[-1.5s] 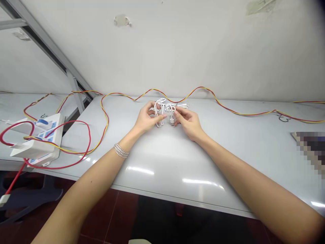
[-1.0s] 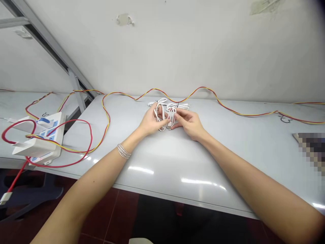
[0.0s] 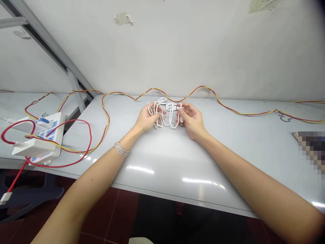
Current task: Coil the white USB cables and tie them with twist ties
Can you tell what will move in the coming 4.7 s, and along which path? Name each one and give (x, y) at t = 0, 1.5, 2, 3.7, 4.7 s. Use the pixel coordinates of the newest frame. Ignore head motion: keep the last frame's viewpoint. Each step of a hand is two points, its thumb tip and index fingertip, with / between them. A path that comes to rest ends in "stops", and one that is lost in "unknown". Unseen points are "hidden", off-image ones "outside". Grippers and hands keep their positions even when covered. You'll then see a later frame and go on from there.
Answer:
left hand: (163, 115)/(160, 110) (157, 112)/(158, 102) (162, 115)/(160, 106) (173, 120)/(166, 113) (164, 108)/(161, 105)
right hand: (177, 108)/(179, 106) (181, 106)/(186, 106) (178, 106)/(186, 111) (185, 103)/(182, 109) (177, 113)/(179, 116)

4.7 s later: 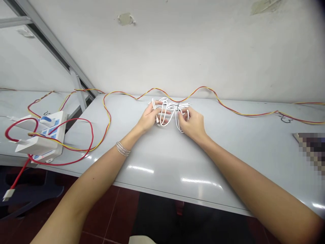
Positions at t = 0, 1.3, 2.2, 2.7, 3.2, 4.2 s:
left hand: (165, 108)/(162, 105) (173, 121)/(162, 112) (172, 120)/(167, 109) (173, 121)/(173, 113) (170, 121)/(174, 115) (163, 104)/(172, 117)
right hand: (178, 113)/(180, 115) (178, 109)/(176, 111) (170, 120)/(172, 113) (170, 120)/(169, 113) (171, 119)/(169, 115) (175, 113)/(173, 112)

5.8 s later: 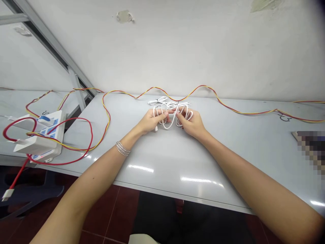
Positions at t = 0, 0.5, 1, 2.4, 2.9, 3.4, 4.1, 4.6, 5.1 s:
white USB cable: (171, 117) (172, 117) (172, 117) (171, 118) (169, 114) (167, 111) stops
left hand: (171, 113)/(169, 122) (167, 122)/(175, 114) (167, 119)/(173, 115) (166, 119)/(168, 118) (163, 116)/(164, 114) (160, 112)/(160, 110) (158, 113)/(159, 111) stops

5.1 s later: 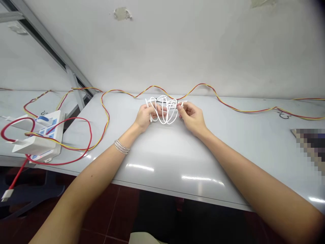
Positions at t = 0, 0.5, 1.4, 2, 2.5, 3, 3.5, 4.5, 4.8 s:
white USB cable: (164, 111) (164, 112) (164, 115) (165, 118) (168, 117) (170, 115) (170, 118) stops
left hand: (156, 113)/(159, 111) (160, 114)/(163, 105) unknown
right hand: (177, 106)/(176, 108) (175, 109)/(171, 105) (167, 120)/(165, 112) (161, 125)/(162, 112) (170, 112)/(169, 111) (173, 109)/(175, 106) (175, 109)/(175, 108) (171, 111)/(171, 111) (169, 109)/(175, 117)

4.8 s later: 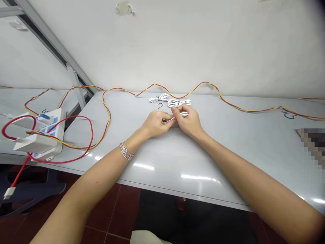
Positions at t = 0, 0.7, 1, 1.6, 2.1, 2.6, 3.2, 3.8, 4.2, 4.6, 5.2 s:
white USB cable: (175, 117) (175, 118) (176, 118) (177, 118) (154, 97) (155, 98) (167, 105) (175, 113) (173, 113) (170, 108) (168, 106)
black twist tie: (160, 106) (160, 106) (160, 106) (160, 106) (160, 106) (158, 106) (172, 112) (172, 110) (168, 110) stops
left hand: (175, 121)/(167, 129) (179, 122)/(179, 121) (180, 124)/(176, 123) (174, 122)/(169, 129) (156, 99)/(155, 104) (157, 100)/(156, 106) (168, 106)/(165, 113) (177, 117)/(171, 97) (174, 117)/(176, 104) (171, 111)/(172, 107) (166, 109)/(171, 106)
right hand: (171, 108)/(177, 117) (175, 110)/(180, 116) (174, 112)/(179, 116) (171, 110)/(177, 112) (165, 117)/(164, 110) (157, 110)/(160, 109) (174, 114)/(174, 108) (175, 116)/(176, 103) (173, 115)/(172, 106) (169, 112)/(175, 107) (168, 113)/(168, 112)

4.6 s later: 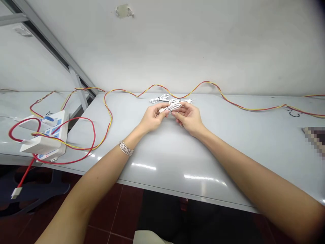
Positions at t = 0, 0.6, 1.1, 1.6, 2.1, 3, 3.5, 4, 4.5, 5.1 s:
white USB cable: (171, 108) (169, 106) (169, 107) (170, 107) (169, 109) (168, 111) stops
left hand: (172, 111)/(173, 107) (167, 109)/(172, 106) (168, 110)/(170, 107) (171, 106)/(170, 109) (172, 110)/(170, 108) (174, 113)/(171, 109) (172, 111)/(170, 107) (174, 115)/(171, 109) (170, 113)/(171, 109) (173, 111)/(169, 99)
right hand: (170, 112)/(176, 107) (169, 113)/(169, 112) (166, 112)/(168, 114) (168, 111)/(169, 115) (170, 113)/(167, 113) (172, 113)/(170, 115) (172, 114)/(170, 117) (171, 115)/(171, 116) stops

